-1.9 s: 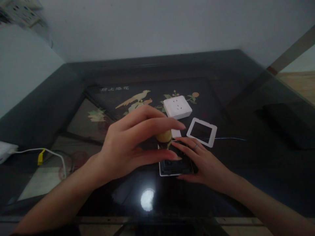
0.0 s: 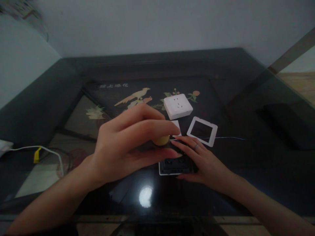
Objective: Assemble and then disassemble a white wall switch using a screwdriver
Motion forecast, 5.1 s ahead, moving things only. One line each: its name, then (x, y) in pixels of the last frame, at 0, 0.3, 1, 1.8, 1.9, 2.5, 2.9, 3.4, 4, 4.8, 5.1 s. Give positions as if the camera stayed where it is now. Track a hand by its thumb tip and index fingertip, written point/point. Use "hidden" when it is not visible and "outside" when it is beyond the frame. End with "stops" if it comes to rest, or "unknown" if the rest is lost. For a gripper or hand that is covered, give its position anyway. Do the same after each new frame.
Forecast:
yellow and black screwdriver: (161, 141) (165, 133) (160, 139) (164, 134) (161, 139) (158, 133) (161, 138) (156, 137) (165, 149) (164, 134) (165, 143)
dark grey switch module: (175, 163) (176, 158) (175, 161) (175, 158) (175, 159) (175, 159) (175, 161) (175, 160) (178, 156) (177, 167) (175, 159)
left hand: (179, 153)/(184, 135) (163, 144)/(193, 111) (169, 150)/(180, 130) (160, 140)/(187, 121) (165, 143)/(184, 129) (166, 147)/(181, 117) (172, 148)/(176, 131) (170, 146)/(179, 125) (171, 152)/(185, 136) (172, 160)/(186, 145) (162, 151)/(190, 132)

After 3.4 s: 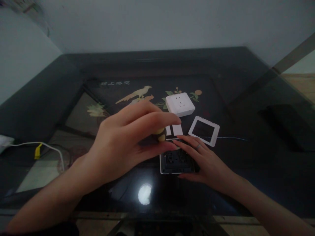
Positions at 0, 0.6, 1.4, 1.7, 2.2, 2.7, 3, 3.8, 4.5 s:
yellow and black screwdriver: (159, 135) (168, 147) (167, 132) (169, 142) (166, 144) (170, 145) (169, 140) (136, 110) (154, 128)
dark grey switch module: (176, 159) (179, 155) (178, 166) (177, 158) (177, 157) (177, 159) (178, 159) (175, 157) (174, 157)
left hand: (173, 144)/(184, 123) (175, 151)/(190, 135) (175, 158)/(191, 144) (165, 150)/(196, 130) (162, 150)/(194, 124) (165, 151)/(192, 134) (167, 153)/(192, 128) (146, 117)/(149, 67) (159, 124)/(160, 114)
right hand: (180, 171)/(172, 142) (180, 171)/(173, 142) (179, 172)/(174, 143) (179, 171)/(174, 143) (179, 171)/(173, 142) (181, 170)/(172, 146) (181, 171)/(172, 148) (180, 171)/(172, 151) (185, 166)/(171, 157)

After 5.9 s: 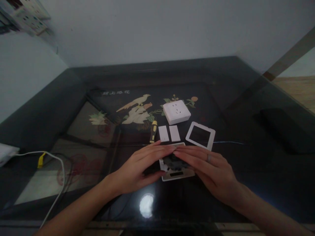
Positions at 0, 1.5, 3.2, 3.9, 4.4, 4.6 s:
dark grey switch module: (175, 161) (176, 168) (182, 182) (175, 194) (165, 209) (163, 212)
left hand: (162, 171)/(175, 150) (162, 154)/(161, 156) (164, 159)/(168, 165) unknown
right hand: (190, 163)/(173, 157) (182, 175)/(174, 162) (193, 163)/(179, 148) (187, 176)/(175, 157) (181, 195)/(167, 173) (182, 201)/(168, 181)

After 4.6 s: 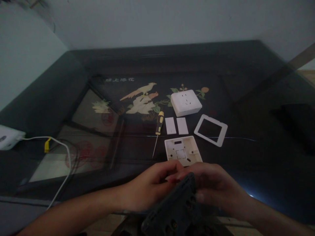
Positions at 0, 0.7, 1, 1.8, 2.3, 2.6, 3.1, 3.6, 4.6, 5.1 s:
dark grey switch module: (174, 210) (191, 181) (186, 165) (210, 135) (211, 135) (209, 137) (229, 137) (158, 140) stops
white switch rocker cover: (182, 126) (182, 126) (182, 126) (182, 126) (182, 126) (182, 126) (182, 126) (182, 126) (199, 130) (191, 132)
left hand: (190, 186)/(180, 186) (138, 118)/(138, 121) (138, 115)/(138, 116) (127, 125)/(129, 122) (120, 116)/(123, 115) (132, 129)/(129, 130) (158, 126)/(169, 135) (158, 141)/(157, 123) (165, 168)/(153, 116) (166, 167)/(157, 117)
right hand: (196, 201)/(181, 178) (206, 168)/(196, 150) (202, 160)/(197, 145) (225, 135)/(224, 123) (225, 137)/(223, 123) (224, 139)/(222, 124) (236, 149)/(248, 138) (195, 127)/(185, 120) (215, 134)/(197, 120) (198, 147)/(192, 125)

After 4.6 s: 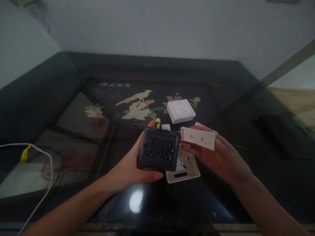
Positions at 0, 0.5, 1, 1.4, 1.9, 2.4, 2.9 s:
dark grey switch module: (158, 150) (157, 149) (160, 163) (159, 165) (158, 161) (163, 164) (164, 167)
white switch rocker cover: (198, 138) (190, 140) (173, 159) (171, 161) (171, 159) (174, 163) (176, 169)
left hand: (165, 175)/(151, 123) (165, 174)/(156, 124) (171, 188)/(159, 133) (172, 193)/(159, 133) (170, 192)/(161, 133) (175, 195)/(166, 136) (173, 180)/(168, 146)
right hand: (211, 142)/(194, 129) (195, 154)/(190, 132) (176, 175)/(173, 148) (174, 176)/(172, 150) (182, 183)/(169, 157) (172, 167)/(173, 145) (173, 168)/(172, 152)

